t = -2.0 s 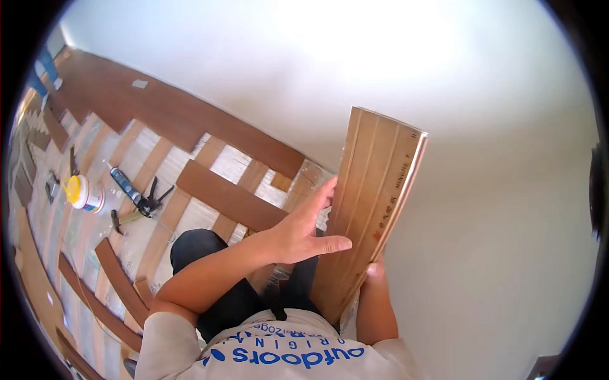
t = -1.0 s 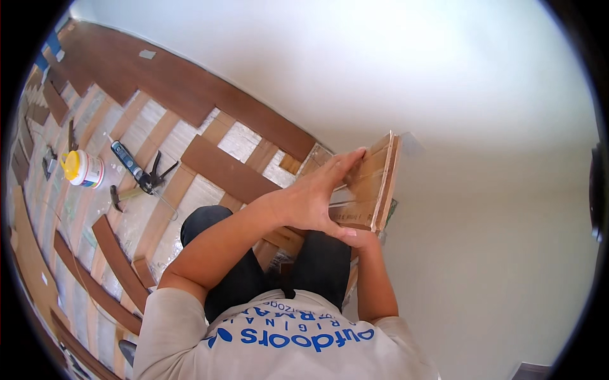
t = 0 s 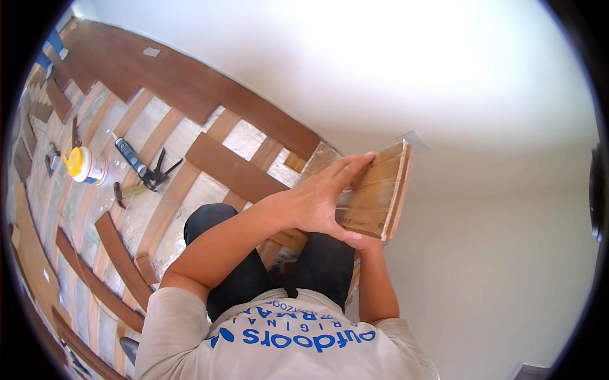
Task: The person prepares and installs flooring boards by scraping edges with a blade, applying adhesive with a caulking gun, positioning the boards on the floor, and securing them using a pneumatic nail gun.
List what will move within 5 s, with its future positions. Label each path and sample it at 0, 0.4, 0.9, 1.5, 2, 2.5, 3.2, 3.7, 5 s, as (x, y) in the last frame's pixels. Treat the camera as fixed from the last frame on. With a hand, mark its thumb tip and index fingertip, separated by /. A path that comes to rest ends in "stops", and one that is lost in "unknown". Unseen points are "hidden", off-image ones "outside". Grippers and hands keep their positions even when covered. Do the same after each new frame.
brown wooden flooring board with grooved tan underside: (374, 195) (269, 131) (69, 242) (117, 268) (111, 275) (115, 286) (116, 283) (113, 277) (124, 278)
blue-handled utility knife: hidden hidden hidden hidden hidden hidden (259, 213) (196, 229) (149, 336)
left hand: (359, 241)/(369, 151) (285, 176)/(280, 103) (86, 276)/(61, 216) (118, 278)/(97, 262) (120, 291)/(109, 282) (120, 298)/(112, 293) (113, 288)/(107, 279) (126, 285)/(103, 281) (144, 285)/(108, 282)
right hand: (329, 223)/(345, 182) (329, 210)/(353, 173) (322, 231)/(325, 211) (280, 239)/(280, 233) (239, 253)/(233, 249) (226, 259)/(223, 256) (261, 223)/(262, 218) (198, 237)/(202, 235) (148, 344)/(147, 324)

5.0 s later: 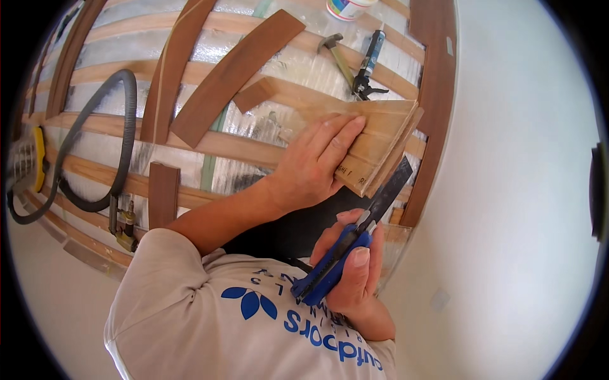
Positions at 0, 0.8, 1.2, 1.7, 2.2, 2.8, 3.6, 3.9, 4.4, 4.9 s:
brown wooden flooring board with grooved tan underside: (369, 142) (372, 146) (377, 152) (365, 139) (371, 141) stops
blue-handled utility knife: (354, 235) (368, 221) (398, 232) (402, 205) stops
left hand: (349, 163)/(363, 115) (350, 168)/(377, 116) (397, 109)/(387, 129) (355, 74)/(365, 103) (358, 78)/(366, 106) stops
right hand: (362, 249)/(344, 210) (382, 228)/(357, 197) (401, 244)/(389, 205) (377, 216)/(395, 198) stops

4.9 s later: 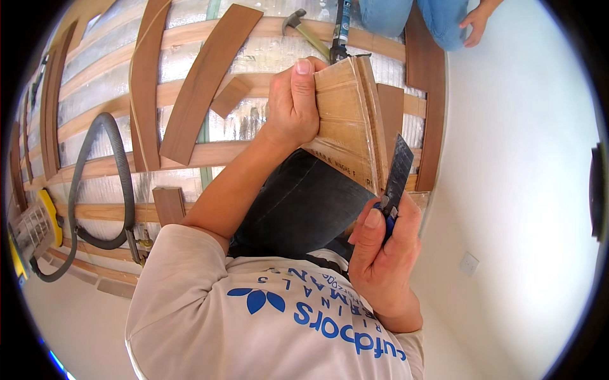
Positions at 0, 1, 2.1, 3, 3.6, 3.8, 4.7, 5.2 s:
brown wooden flooring board with grooved tan underside: (344, 125) (345, 126) (357, 130) (360, 129) (360, 129) (362, 127) (361, 128) (351, 120)
blue-handled utility knife: (390, 199) (391, 201) (403, 196) (407, 184) (405, 184) (406, 183) (408, 184) (396, 189)
left hand: (303, 58)/(330, 82) (305, 59)/(331, 84) (311, 65)/(336, 92) (316, 66)/(339, 91) (312, 64)/(338, 88) (313, 64)/(338, 87) (313, 62)/(339, 86) (309, 61)/(333, 84)
right hand: (363, 215)/(385, 188) (360, 216)/(382, 190) (397, 213)/(377, 256) (383, 214)/(383, 210) (388, 216)/(382, 214) (389, 217)/(381, 217) (394, 214)/(390, 218) (385, 219)/(402, 195)

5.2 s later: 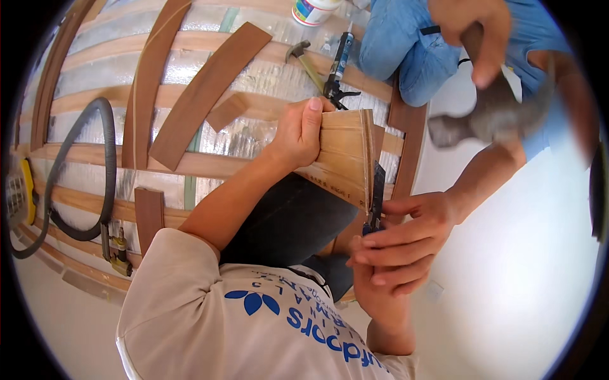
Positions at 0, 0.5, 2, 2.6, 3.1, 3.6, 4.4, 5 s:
blue-handled utility knife: (375, 214) (371, 219) (393, 183) (387, 173) (384, 171) (382, 173) (386, 173) (388, 176)
right hand: (363, 238)/(380, 219) (351, 249)/(373, 225) (385, 221)/(404, 175) (383, 214)/(397, 157) (381, 212)/(400, 149) (379, 215)/(401, 151) (378, 217)/(399, 179) (383, 212)/(397, 181)

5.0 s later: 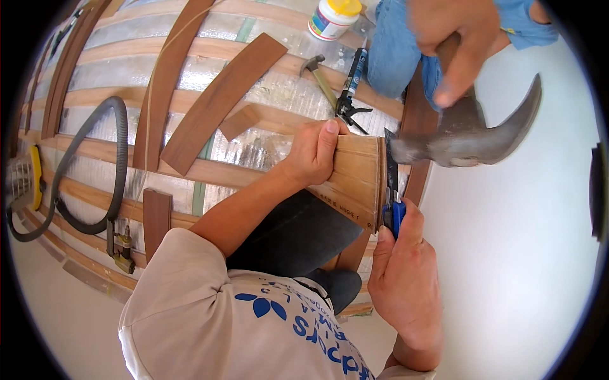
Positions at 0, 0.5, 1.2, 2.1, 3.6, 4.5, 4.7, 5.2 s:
blue-handled utility knife: (394, 197) (394, 198) hidden (396, 199) (395, 201) (395, 223) stops

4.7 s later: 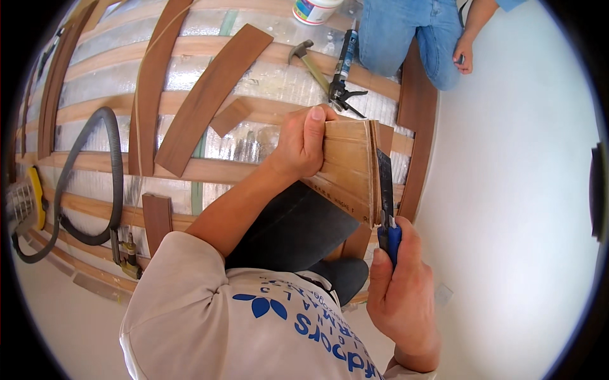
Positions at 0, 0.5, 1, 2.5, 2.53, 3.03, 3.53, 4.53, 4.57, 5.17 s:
blue-handled utility knife: (388, 217) (392, 219) (391, 217) (394, 219) (393, 220) (391, 222) (388, 223) (387, 229) (386, 227) (374, 226)
right hand: (378, 256)/(395, 219) (380, 259)/(398, 225) (386, 255)/(398, 231) (387, 254)/(400, 232) (387, 254)/(400, 232) (384, 254)/(400, 232) (375, 259)/(398, 237) (372, 261)/(394, 241) stops

